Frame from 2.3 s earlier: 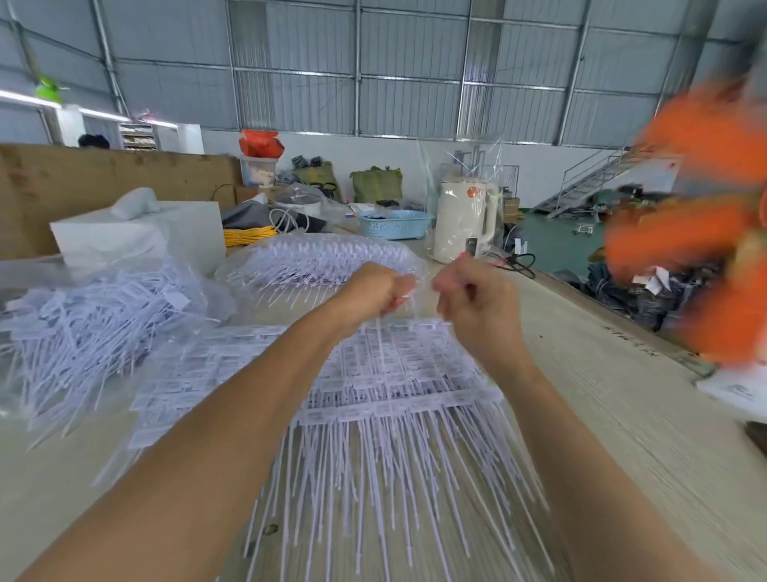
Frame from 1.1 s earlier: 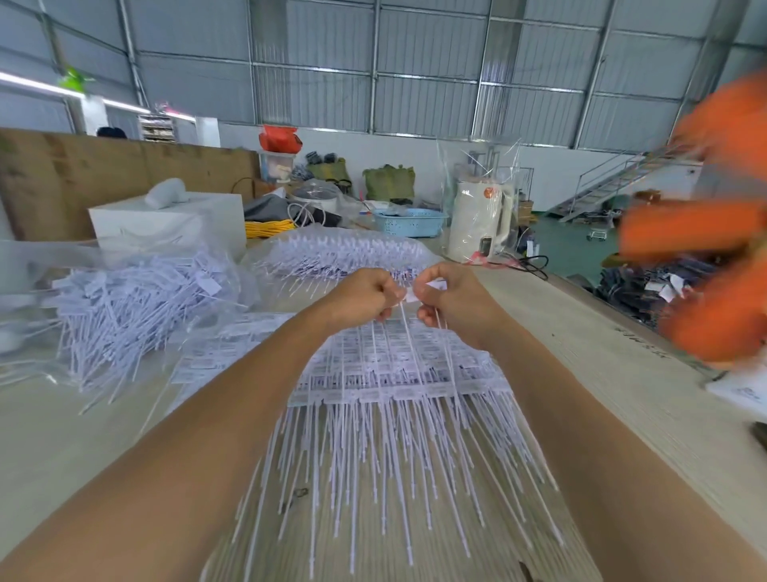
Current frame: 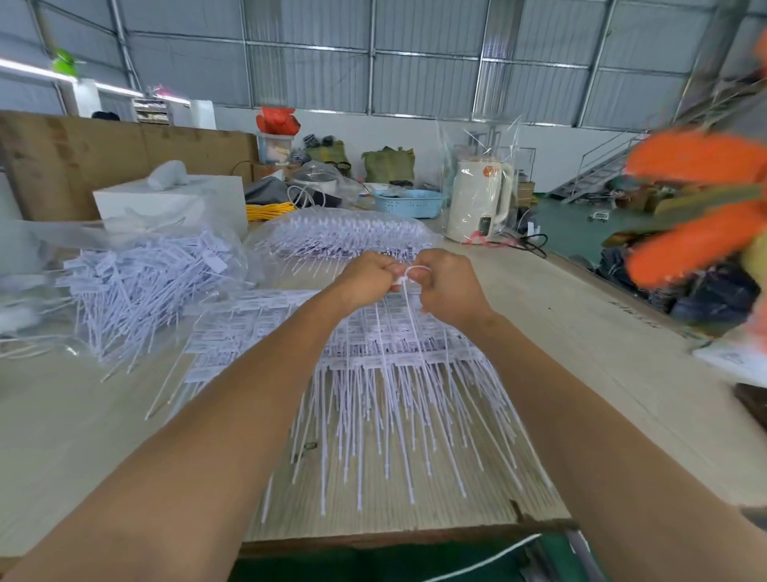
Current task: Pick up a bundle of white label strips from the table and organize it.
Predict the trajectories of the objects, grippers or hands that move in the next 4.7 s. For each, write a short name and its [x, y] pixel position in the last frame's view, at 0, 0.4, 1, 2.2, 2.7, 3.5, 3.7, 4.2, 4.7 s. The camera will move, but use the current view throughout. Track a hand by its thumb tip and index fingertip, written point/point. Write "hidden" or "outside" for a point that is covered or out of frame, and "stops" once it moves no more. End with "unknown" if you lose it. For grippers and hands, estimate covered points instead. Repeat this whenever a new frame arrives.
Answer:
bundle of white label strips: [404, 293] [402, 293] [392, 293] [383, 288] [395, 280] [359, 294] [352, 295] [333, 294] [407, 289]
left hand: [402, 266]/[404, 281] [394, 275]/[396, 291] [384, 292]/[383, 291] [376, 263]/[376, 277] [366, 276]/[359, 290] [349, 302]/[342, 279] [344, 304]/[340, 292] [321, 285]/[306, 299] [395, 268]/[390, 282]
right hand: [415, 266]/[418, 276] [413, 227]/[410, 240] [401, 274]/[405, 285] [387, 276]/[384, 278] [397, 231]/[392, 236] [355, 285]/[355, 291] [340, 282]/[340, 277] [329, 286]/[329, 288] [410, 272]/[413, 272]

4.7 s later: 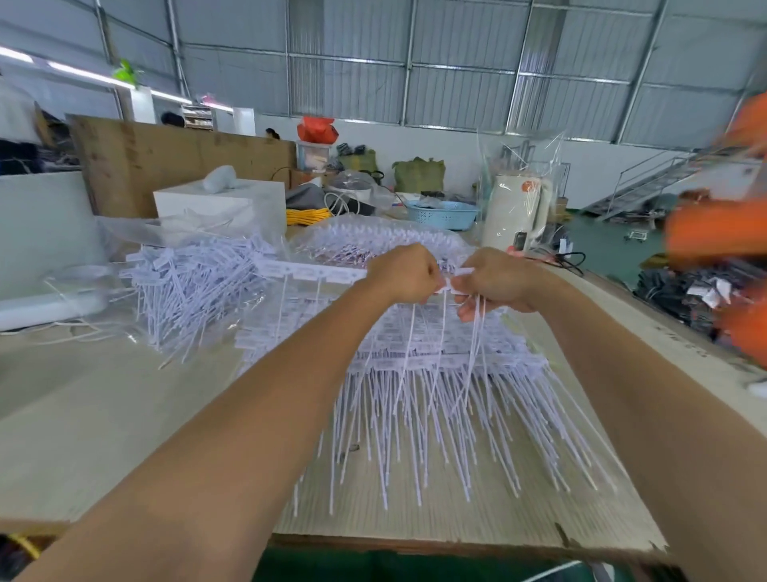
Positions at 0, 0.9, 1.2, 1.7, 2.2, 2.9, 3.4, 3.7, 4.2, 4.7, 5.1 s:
bundle of white label strips: [448, 300] [431, 301] [444, 293] [434, 309] [432, 306] [425, 298] [462, 286] [439, 297] [431, 300] stops
left hand: [437, 279]/[431, 293] [422, 283]/[417, 293] [413, 297]/[415, 310] [407, 308]/[422, 301] [415, 293]/[409, 313] [417, 282]/[408, 297] [403, 285]/[409, 297] [415, 295]/[427, 299] [421, 309]/[415, 269] [417, 295]/[404, 306] [418, 279]/[411, 298]
right hand: [452, 283]/[454, 283] [452, 289]/[448, 284] [439, 260]/[436, 265] [429, 286]/[438, 291] [420, 287]/[422, 292] [428, 289]/[428, 295] [459, 257]/[458, 264] [428, 283]/[434, 290] [422, 289]/[430, 294] stops

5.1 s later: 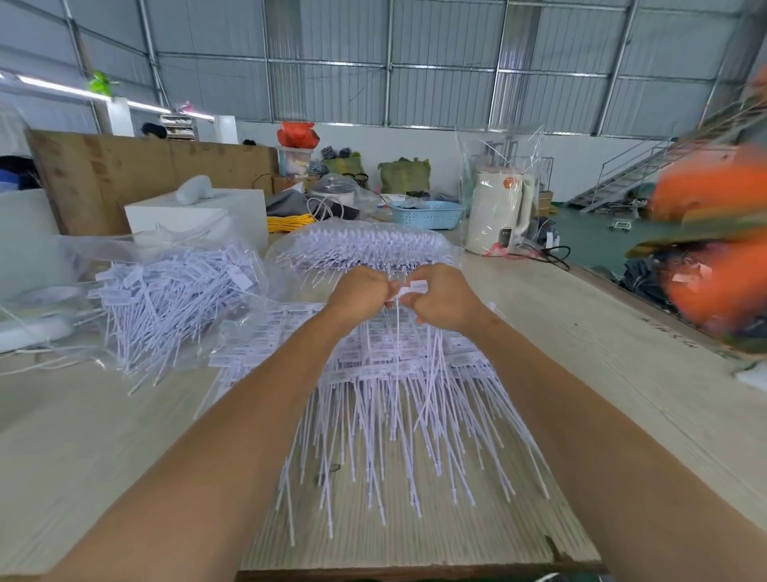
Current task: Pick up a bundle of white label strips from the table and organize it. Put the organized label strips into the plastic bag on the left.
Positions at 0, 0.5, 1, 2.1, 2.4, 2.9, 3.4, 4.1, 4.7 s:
bundle of white label strips: [412, 305] [447, 262] [481, 269] [162, 305] [186, 300] hidden hidden hidden hidden
bundle of white label strips: hidden hidden hidden hidden hidden hidden [392, 333] [416, 317] [408, 310]
left hand: [399, 284]/[391, 304] [389, 314]/[379, 334] [434, 254]/[447, 287] [137, 299]/[139, 304] [178, 298]/[170, 293] [338, 311]/[334, 324] [389, 326]/[375, 332] [416, 297]/[402, 320] [387, 292]/[380, 309]
right hand: [407, 297]/[406, 300] [431, 228]/[426, 223] [459, 227]/[464, 237] [178, 300]/[171, 274] [196, 302]/[183, 291] [393, 307]/[382, 307] [431, 320]/[419, 319] [420, 311]/[417, 316] [439, 276]/[434, 281]

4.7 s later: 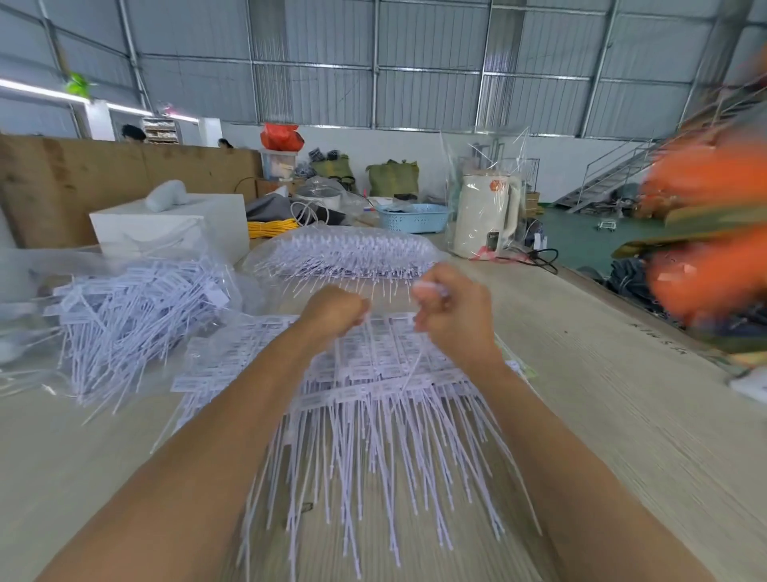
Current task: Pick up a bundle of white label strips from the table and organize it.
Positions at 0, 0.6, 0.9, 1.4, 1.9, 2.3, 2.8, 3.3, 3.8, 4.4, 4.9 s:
bundle of white label strips: [389, 324] [410, 330] [406, 331] [394, 331] [382, 326] [405, 314] [385, 330] [374, 312] [381, 323] [370, 313] [412, 285]
left hand: [367, 304]/[360, 323] [389, 319]/[398, 334] [400, 313]/[408, 296] [387, 306]/[379, 330] [372, 310]/[361, 324] [394, 294]/[384, 315] [368, 317]/[378, 313] [367, 295]/[362, 301] [372, 297]/[369, 302] [377, 288]/[374, 310] [363, 265]/[370, 281]
right hand: [421, 288]/[416, 294] [412, 310]/[413, 310] [405, 310]/[402, 304] [400, 314]/[392, 318] [412, 280]/[404, 293] [407, 276]/[406, 282] [385, 318]/[386, 321] [383, 292]/[380, 293] [378, 300]/[379, 298] [383, 296]/[383, 302] [409, 242]/[407, 250]

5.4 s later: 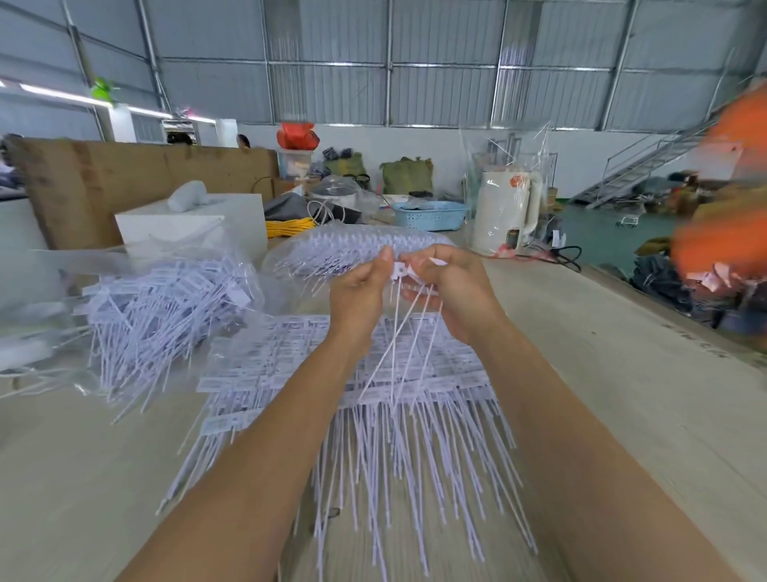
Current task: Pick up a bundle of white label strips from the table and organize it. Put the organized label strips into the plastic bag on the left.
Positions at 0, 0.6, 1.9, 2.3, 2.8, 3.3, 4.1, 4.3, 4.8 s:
bundle of white label strips: [410, 300] [421, 311] [219, 234] [154, 327] [174, 316] hidden hidden hidden hidden
long white label strip: [393, 392] [393, 392] [393, 392] [393, 392] [393, 392] [393, 392] [425, 340] [443, 368] [394, 312]
left hand: [389, 245]/[398, 264] [422, 267]/[439, 291] [234, 265]/[243, 275] [130, 314]/[132, 318] [171, 305]/[164, 297] [363, 343]/[324, 358] [403, 347]/[397, 337] [429, 379]/[414, 374] [372, 319]/[361, 313]
right hand: [409, 258]/[409, 268] [422, 269]/[419, 272] [227, 240]/[226, 211] [165, 311]/[173, 280] [218, 324]/[200, 314] [355, 320]/[340, 315] [448, 329]/[455, 351] [493, 388]/[501, 392] [457, 329]/[451, 321]

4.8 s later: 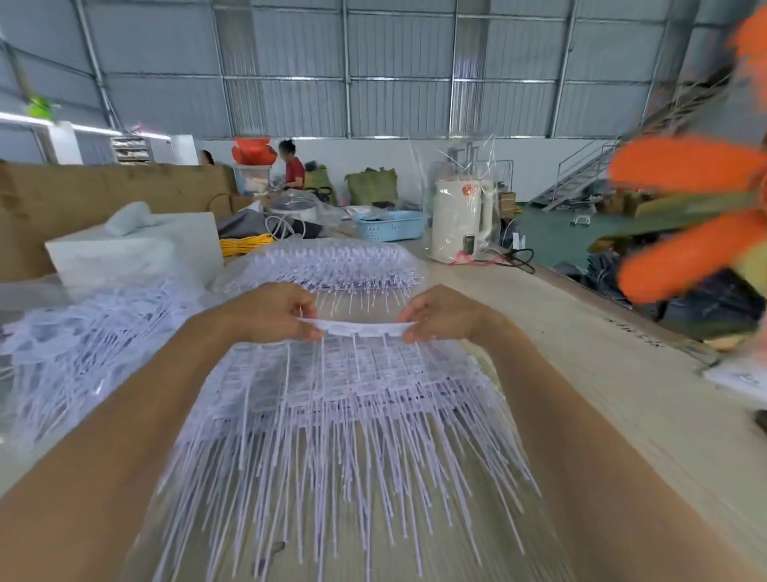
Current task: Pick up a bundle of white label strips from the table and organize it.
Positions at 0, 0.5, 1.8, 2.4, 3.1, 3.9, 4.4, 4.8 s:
long white label strip: [342, 328] [327, 347] [290, 369] [304, 365] [301, 365] [300, 368] [301, 368] [312, 355]
left hand: [320, 336]/[309, 331] [389, 334]/[387, 335] [378, 316]/[379, 343] [385, 334]/[383, 302] [383, 335]/[371, 357] [365, 320]/[369, 339] [376, 340]/[379, 306] [366, 342]/[361, 355]
right hand: [407, 339]/[401, 332] [397, 332]/[396, 326] [440, 277]/[442, 282] [378, 324]/[370, 331] [384, 336]/[385, 352] [402, 289]/[403, 302] [375, 333]/[372, 340] [385, 325]/[381, 332]

